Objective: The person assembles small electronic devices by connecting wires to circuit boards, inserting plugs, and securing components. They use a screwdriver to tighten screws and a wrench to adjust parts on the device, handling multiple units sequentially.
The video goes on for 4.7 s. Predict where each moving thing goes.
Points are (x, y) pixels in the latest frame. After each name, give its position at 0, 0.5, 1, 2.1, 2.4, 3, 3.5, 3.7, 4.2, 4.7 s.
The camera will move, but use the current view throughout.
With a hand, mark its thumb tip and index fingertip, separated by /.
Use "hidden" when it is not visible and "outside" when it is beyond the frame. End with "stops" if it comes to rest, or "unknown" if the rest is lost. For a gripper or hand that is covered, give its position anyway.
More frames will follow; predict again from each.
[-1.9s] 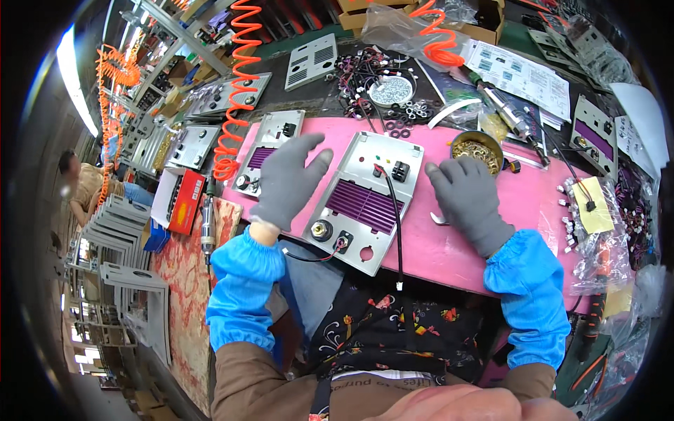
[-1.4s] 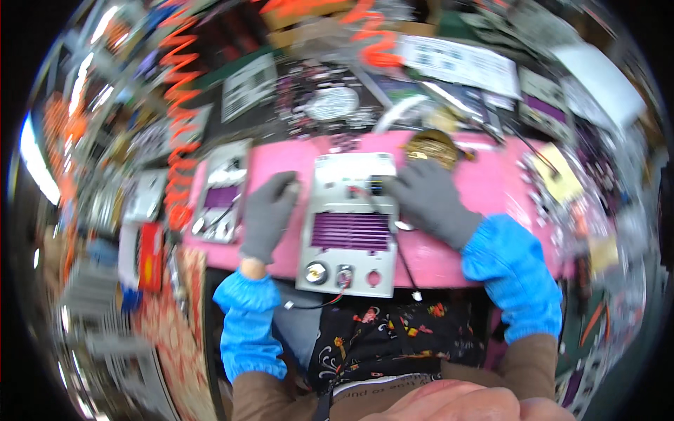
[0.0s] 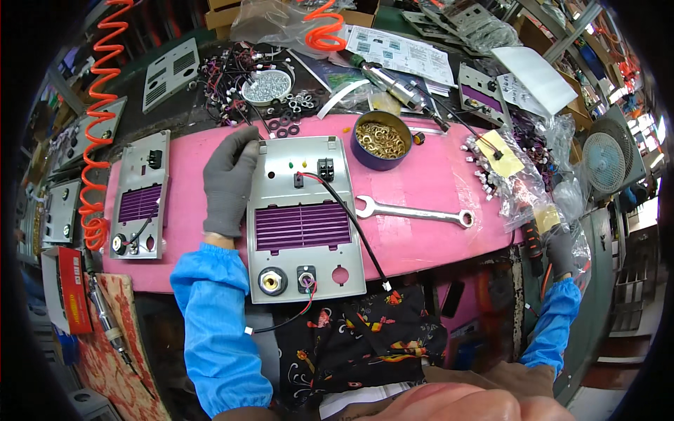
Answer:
grey metal panel with purple grille: (302, 219) (301, 220) (299, 220) (292, 222) (287, 219) (284, 221) (276, 221) (273, 220) (278, 217) (284, 215)
red-black wire with white plug: hidden hidden hidden hidden (555, 237) (525, 233) (533, 243) (534, 245) (533, 212) hidden
left hand: (255, 145)/(255, 133) (256, 141)/(256, 133) (253, 141)/(255, 132) (249, 141)/(250, 132) (248, 141)/(249, 132) (247, 144)/(249, 135) (241, 140)/(244, 131) (238, 141)/(242, 131) (243, 141)/(246, 130) (247, 137)/(249, 127)
right hand: (545, 233)/(545, 235) (545, 241)/(546, 243) (551, 235)/(553, 238) (579, 273)/(581, 269) (559, 234)/(557, 220) (512, 236)/(507, 234) (522, 241)/(519, 232) (526, 237)/(521, 229) (527, 209)/(525, 201) (515, 203)/(523, 203)

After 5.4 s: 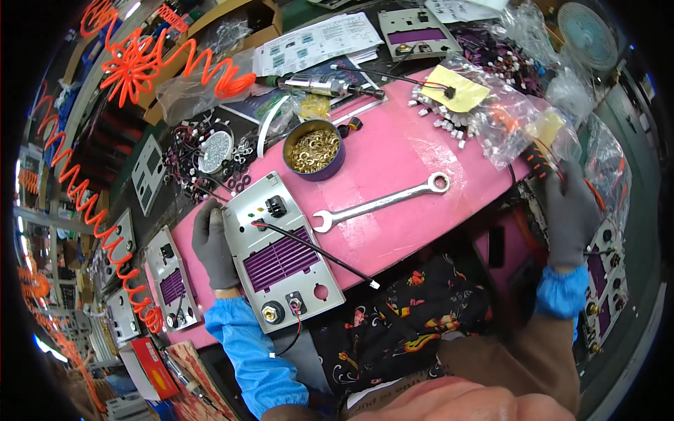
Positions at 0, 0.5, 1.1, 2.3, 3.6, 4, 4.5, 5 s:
red-black wire with white plug: (550, 160) (298, 198) (159, 197) (212, 176) (257, 197) (260, 192) (270, 192) (274, 200)
red-black wire with white plug: hidden (371, 203) (258, 141) (247, 125) (270, 153) (270, 152) (271, 152) (271, 160)
left hand: (215, 211)/(214, 202) (204, 235)/(214, 213) (177, 163)/(194, 141) (237, 169)/(244, 161) (266, 212)/(266, 192) (269, 205)/(268, 190) (271, 203)/(270, 190) (269, 208)/(271, 197)
right hand: (558, 177)/(567, 179) (351, 205)/(357, 196) (246, 110)/(239, 131) (236, 156)/(233, 156) (266, 172)/(263, 173) (266, 173)/(265, 174) (266, 173)/(266, 172) (266, 178)/(263, 178)

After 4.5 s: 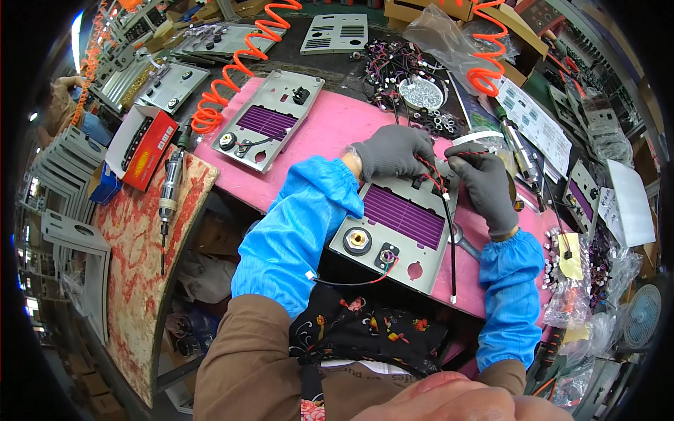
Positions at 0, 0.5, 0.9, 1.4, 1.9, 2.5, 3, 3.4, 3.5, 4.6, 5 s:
red-black wire with white plug: (430, 168) (426, 176) (407, 174) (412, 179) (421, 168) (425, 174) stops
red-black wire with white plug: (471, 154) (466, 158) (449, 150) (456, 156) (461, 159) (465, 160) (465, 159) (467, 148) (459, 148) stops
left hand: (422, 175)/(430, 166) (418, 176)/(426, 171) (408, 177)/(419, 171) (409, 174)/(422, 169) (418, 174)/(431, 165) stops
right hand: (453, 160)/(447, 156) (451, 163)/(444, 158) (438, 165)/(435, 158) (446, 168)/(441, 161) (449, 165)/(443, 159) (450, 166)/(445, 159) (450, 166)/(444, 157) (454, 156)/(447, 149) (447, 157)/(438, 152) stops

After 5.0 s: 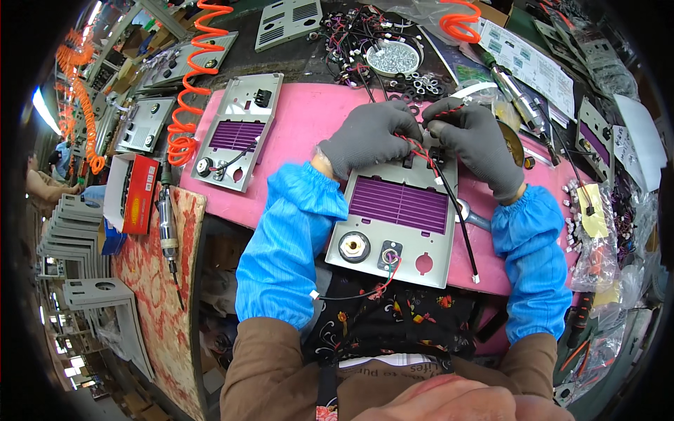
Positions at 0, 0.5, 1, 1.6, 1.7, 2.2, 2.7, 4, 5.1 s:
red-black wire with white plug: (443, 114) (441, 113) (439, 117) (422, 129) (423, 125) (416, 119) (415, 128) (430, 128) (431, 130)
left hand: (409, 150)/(413, 139) (408, 147)/(411, 136) (407, 147)/(410, 134) (403, 151)/(412, 133) (403, 150)/(411, 133) (402, 150)/(411, 139) (409, 151)/(412, 138) (419, 135)/(414, 126) (411, 138)/(410, 128)
right hand: (435, 127)/(426, 121) (431, 126)/(422, 119) (429, 131)/(421, 122) (421, 139)/(416, 127) (420, 141)/(414, 125) (419, 139)/(418, 124) (415, 142)/(414, 119) (431, 140)/(433, 131) (427, 140)/(430, 133)

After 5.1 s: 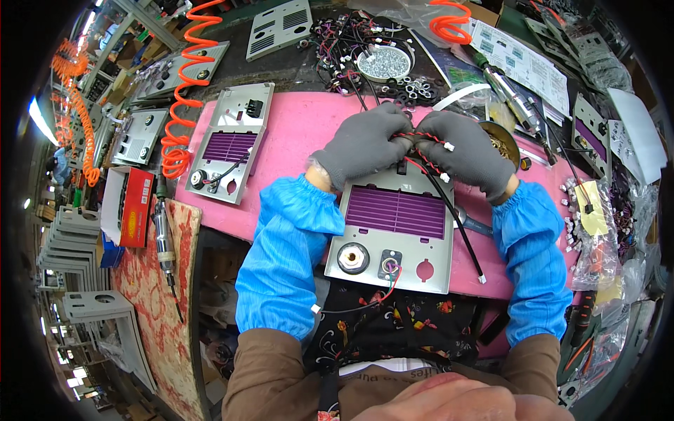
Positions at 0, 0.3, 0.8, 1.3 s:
red-black wire with white plug: (424, 135) (416, 131) (367, 96) (366, 97)
left hand: (405, 144)/(403, 134) (406, 134)/(405, 127) (377, 92)/(398, 99) (358, 68)/(390, 74)
right hand: (420, 146)/(423, 138) (420, 153)/(419, 140) (423, 153)/(413, 147) (425, 153)/(412, 149)

